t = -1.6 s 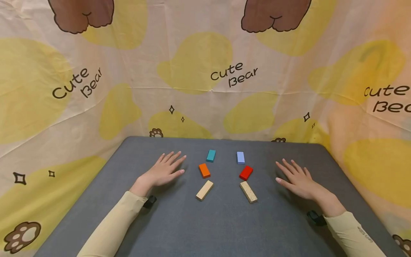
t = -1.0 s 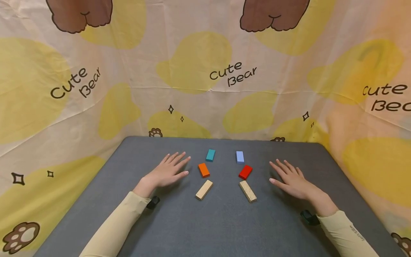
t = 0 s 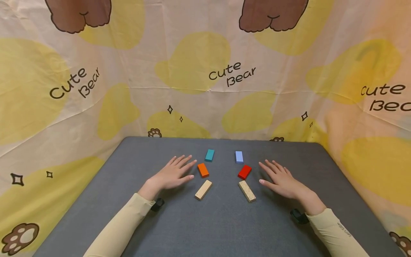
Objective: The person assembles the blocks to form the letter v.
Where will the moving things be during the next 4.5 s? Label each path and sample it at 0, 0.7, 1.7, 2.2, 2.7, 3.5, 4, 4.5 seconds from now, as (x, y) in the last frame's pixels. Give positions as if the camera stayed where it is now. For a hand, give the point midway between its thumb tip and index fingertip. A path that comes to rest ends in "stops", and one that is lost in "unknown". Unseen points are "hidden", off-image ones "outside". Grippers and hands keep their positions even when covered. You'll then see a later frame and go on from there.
left hand: (192, 170) (194, 172) (198, 176) (199, 179) (198, 180) (199, 180) (200, 181) (200, 183)
right hand: (258, 173) (250, 176) (245, 183) (244, 187) (244, 188) stops

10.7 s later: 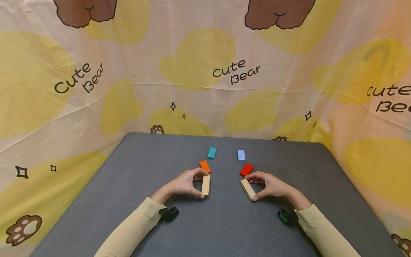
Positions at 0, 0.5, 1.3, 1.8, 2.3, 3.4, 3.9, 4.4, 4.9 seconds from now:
plain wooden block: (206, 186) (208, 185) (211, 187) (213, 188) (214, 189) (216, 191) (218, 193) (220, 194) (221, 195)
left hand: (204, 186) (206, 186) (210, 188) (212, 189) (212, 190) (215, 193) (216, 194) (219, 196) (220, 197)

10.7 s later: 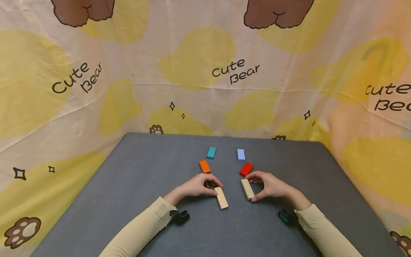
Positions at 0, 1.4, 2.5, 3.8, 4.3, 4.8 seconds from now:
plain wooden block: (247, 189) (244, 190) (242, 189) (239, 192) (237, 193) (237, 194)
right hand: (246, 188) (242, 190) (241, 190) (238, 193) (236, 195) (236, 196)

